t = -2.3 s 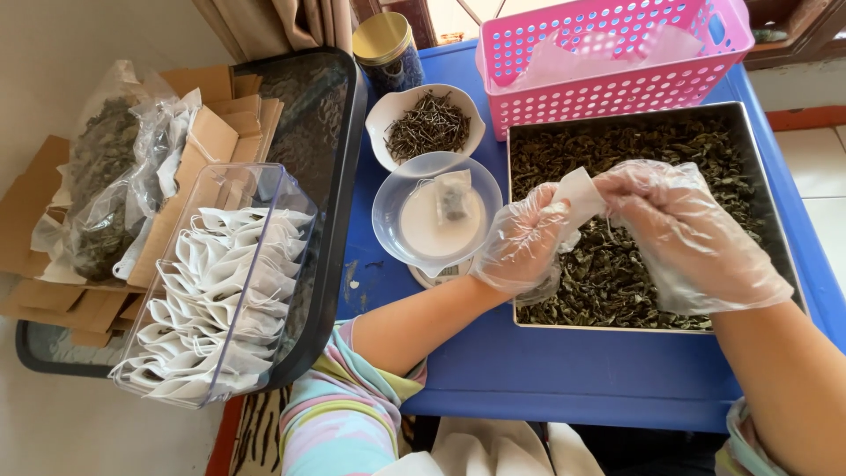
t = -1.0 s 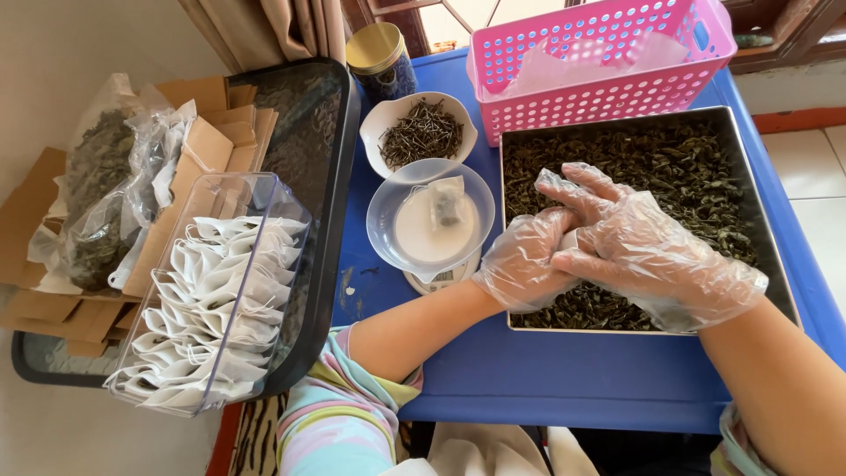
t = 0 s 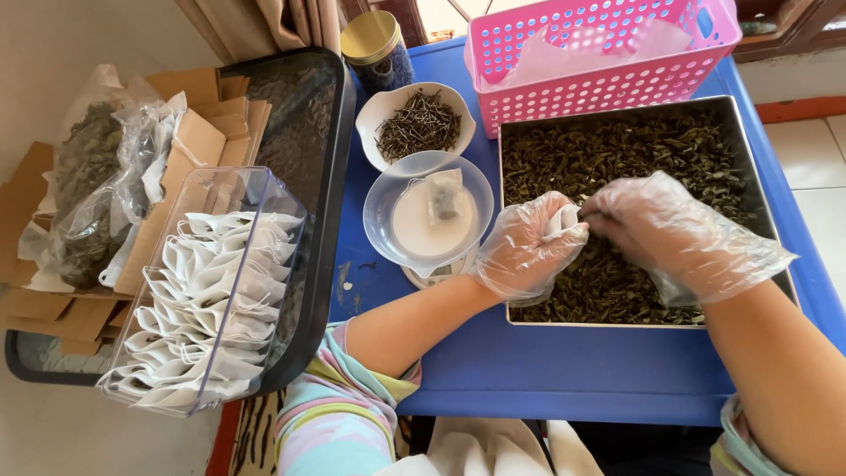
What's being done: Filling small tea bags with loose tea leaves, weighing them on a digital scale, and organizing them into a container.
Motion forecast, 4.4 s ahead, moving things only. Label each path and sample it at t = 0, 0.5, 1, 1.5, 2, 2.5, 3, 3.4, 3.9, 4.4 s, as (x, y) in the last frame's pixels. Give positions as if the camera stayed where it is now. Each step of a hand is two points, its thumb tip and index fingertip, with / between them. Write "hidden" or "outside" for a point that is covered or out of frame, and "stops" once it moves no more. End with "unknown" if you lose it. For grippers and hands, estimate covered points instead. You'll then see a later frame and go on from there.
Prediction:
left hand: (582, 229)/(569, 233) (589, 232)/(572, 237) (589, 232)/(560, 242) (591, 235)/(572, 242) (590, 235)/(578, 238) (588, 233)/(581, 231) (586, 233)/(578, 228) (589, 237)/(567, 243) (590, 239)/(562, 249) (583, 239)/(600, 215)
right hand: (586, 221)/(585, 214) (607, 198)/(586, 182) (599, 213)/(584, 195) (598, 210)/(584, 198) (587, 211)/(578, 205) (588, 214)/(587, 202) (587, 212)/(588, 201) (598, 195)/(584, 176) (588, 211)/(586, 202) (582, 221)/(566, 215)

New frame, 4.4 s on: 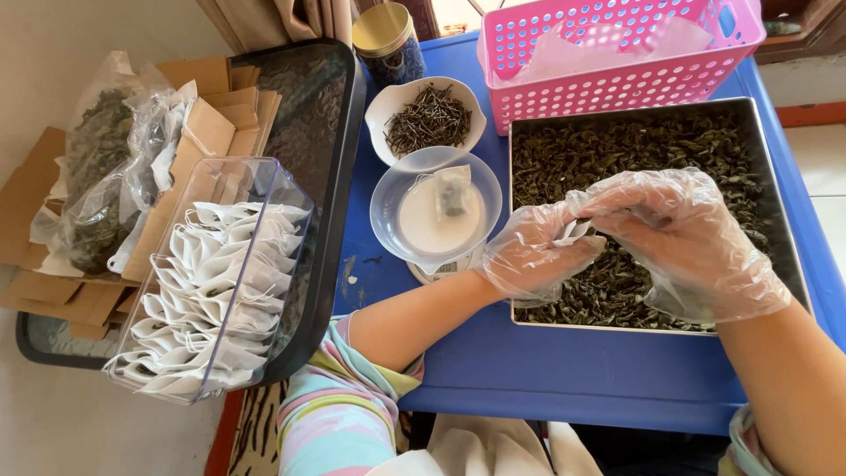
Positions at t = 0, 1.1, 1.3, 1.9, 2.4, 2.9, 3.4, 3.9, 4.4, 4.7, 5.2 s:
small white tea bag: (572, 233) (572, 227) (568, 221) (563, 220) (570, 226) (569, 229) (569, 228) (571, 225) (567, 224) (560, 212) (563, 215)
left hand: (595, 238)/(613, 215) (596, 240)/(572, 240) (588, 237)/(567, 235) (585, 234)/(566, 234) (595, 238)/(588, 227) (592, 238)/(600, 227) (595, 236)/(593, 233) (595, 238)/(578, 235) (597, 230)/(591, 225) (580, 227)/(558, 224) (583, 227)/(562, 230)
right hand: (596, 220)/(579, 213) (613, 194)/(593, 197) (617, 189)/(597, 189) (594, 244)/(602, 231) (610, 212)/(589, 191) (593, 218)/(586, 207) (587, 225)/(596, 217) (604, 215)/(589, 212) (592, 223)/(583, 227) (607, 218)/(603, 215) (592, 231)/(607, 241)

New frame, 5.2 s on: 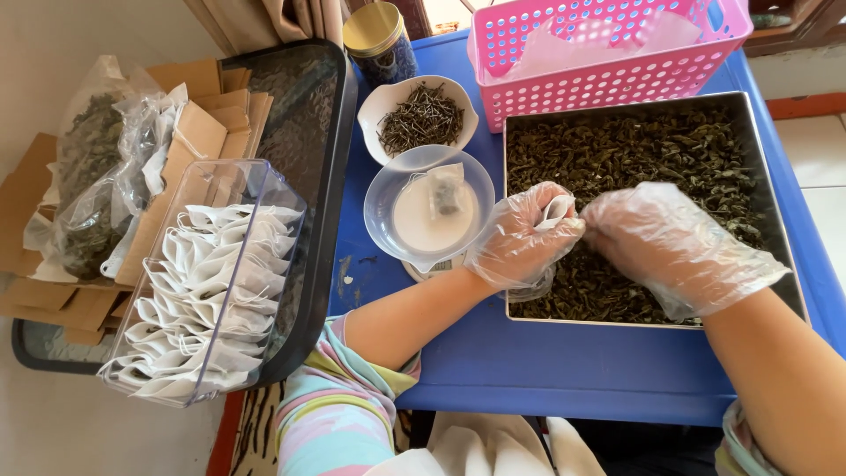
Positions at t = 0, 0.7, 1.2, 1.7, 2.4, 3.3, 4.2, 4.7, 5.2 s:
small white tea bag: (555, 212) (563, 220) (563, 221) (561, 225) (561, 228) (566, 226) (561, 223) (553, 204) (550, 204)
left hand: (576, 223)/(555, 227) (587, 228)/(586, 223) (585, 230)/(573, 232) (582, 233)/(580, 231) (582, 235)/(586, 233) (590, 232)/(571, 238) (583, 234)/(575, 238) (572, 218)/(564, 208) (563, 218)/(554, 222)
right hand: (586, 227)/(601, 237) (591, 215)/(588, 206) (595, 211)/(590, 204) (582, 211)/(570, 205) (582, 211)/(584, 223) (597, 210)/(593, 214) (596, 221)/(569, 222) (584, 204)/(587, 190) (562, 278)/(562, 265)

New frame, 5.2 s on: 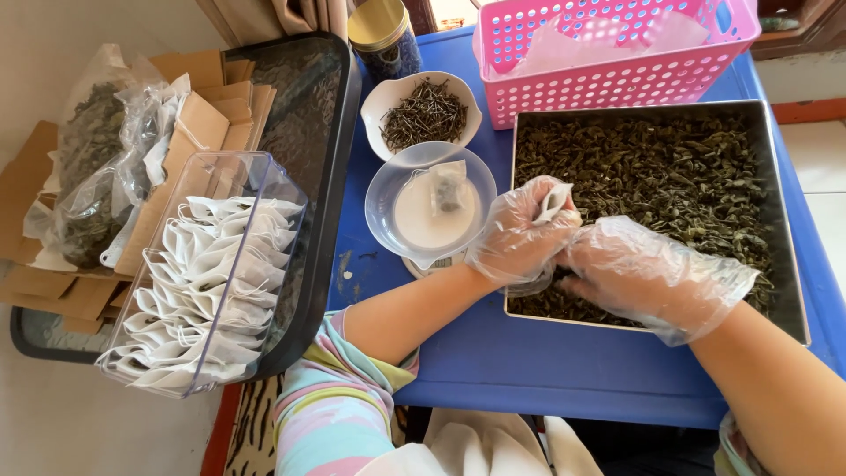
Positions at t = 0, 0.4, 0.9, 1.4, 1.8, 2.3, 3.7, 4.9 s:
small white tea bag: (554, 202) (561, 212) (571, 219) (569, 219) (570, 222) (570, 225) (568, 224) (585, 216)
left hand: (566, 217)/(557, 220) (582, 215)/(573, 227) (584, 230)/(578, 238) (587, 226)/(579, 231) (587, 227)/(568, 236) (588, 232)/(567, 241) (589, 233)/(578, 241) (570, 202)/(572, 196)
right hand: (564, 277)/(564, 265) (590, 237)/(586, 258) (607, 201)/(596, 190) (612, 194)/(597, 189) (603, 200)/(593, 191) (601, 212)/(603, 199) (593, 217)/(588, 222) (614, 187)/(606, 188)

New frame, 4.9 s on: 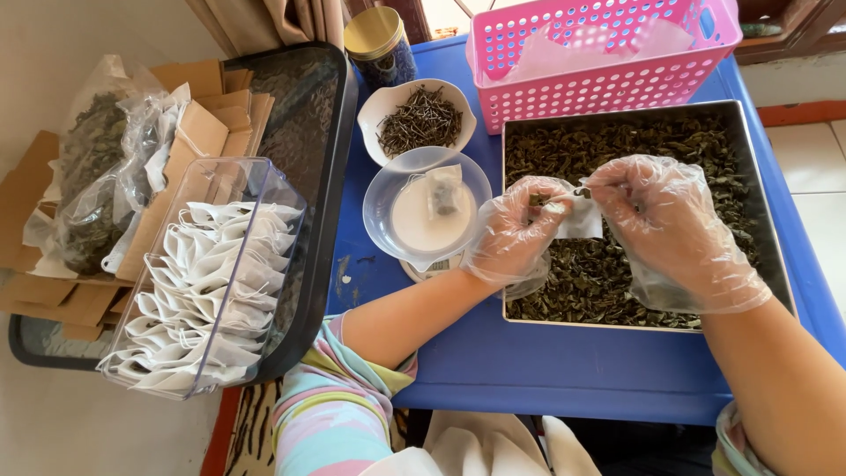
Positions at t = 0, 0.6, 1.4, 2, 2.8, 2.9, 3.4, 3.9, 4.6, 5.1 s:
small white tea bag: (578, 217) (578, 217) (578, 217) (585, 223) (571, 221) (570, 221) (559, 217) (565, 208) (563, 207) (566, 194)
right hand: (605, 188)/(597, 190) (599, 193)/(595, 184) (609, 198)/(597, 184) (606, 190)/(591, 186) (592, 202)/(590, 205) (587, 205)/(585, 207) (573, 235)/(564, 230) (583, 207)/(576, 206) (581, 213)/(585, 215) (595, 193)/(588, 195)

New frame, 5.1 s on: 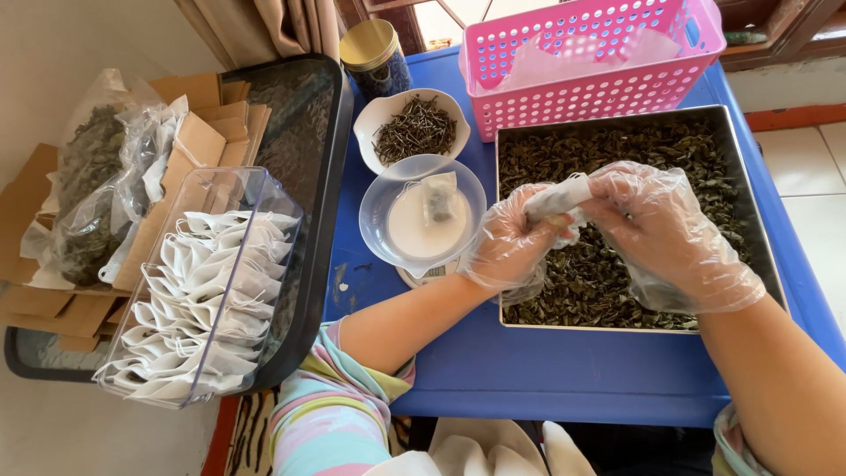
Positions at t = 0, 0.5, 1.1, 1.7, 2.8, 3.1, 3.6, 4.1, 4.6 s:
small white tea bag: (558, 198) (558, 210) (538, 212) (544, 226) (552, 233) (553, 233) (555, 232) (547, 229) (565, 211)
left hand: (563, 219)/(563, 196) (572, 222)/(568, 218) (559, 225)/(542, 223) (570, 229)/(552, 233) (580, 237)/(569, 240) (582, 237)/(576, 240) (582, 233)/(543, 245) (567, 239)/(572, 217) (553, 213)/(567, 208)
right hand: (586, 198)/(579, 200) (591, 197)/(584, 197) (583, 208)/(581, 204) (572, 227)/(584, 231) (585, 222)/(567, 210) (584, 222)/(572, 214) (615, 206)/(595, 163) (569, 221)/(567, 220) (584, 198)/(580, 186)

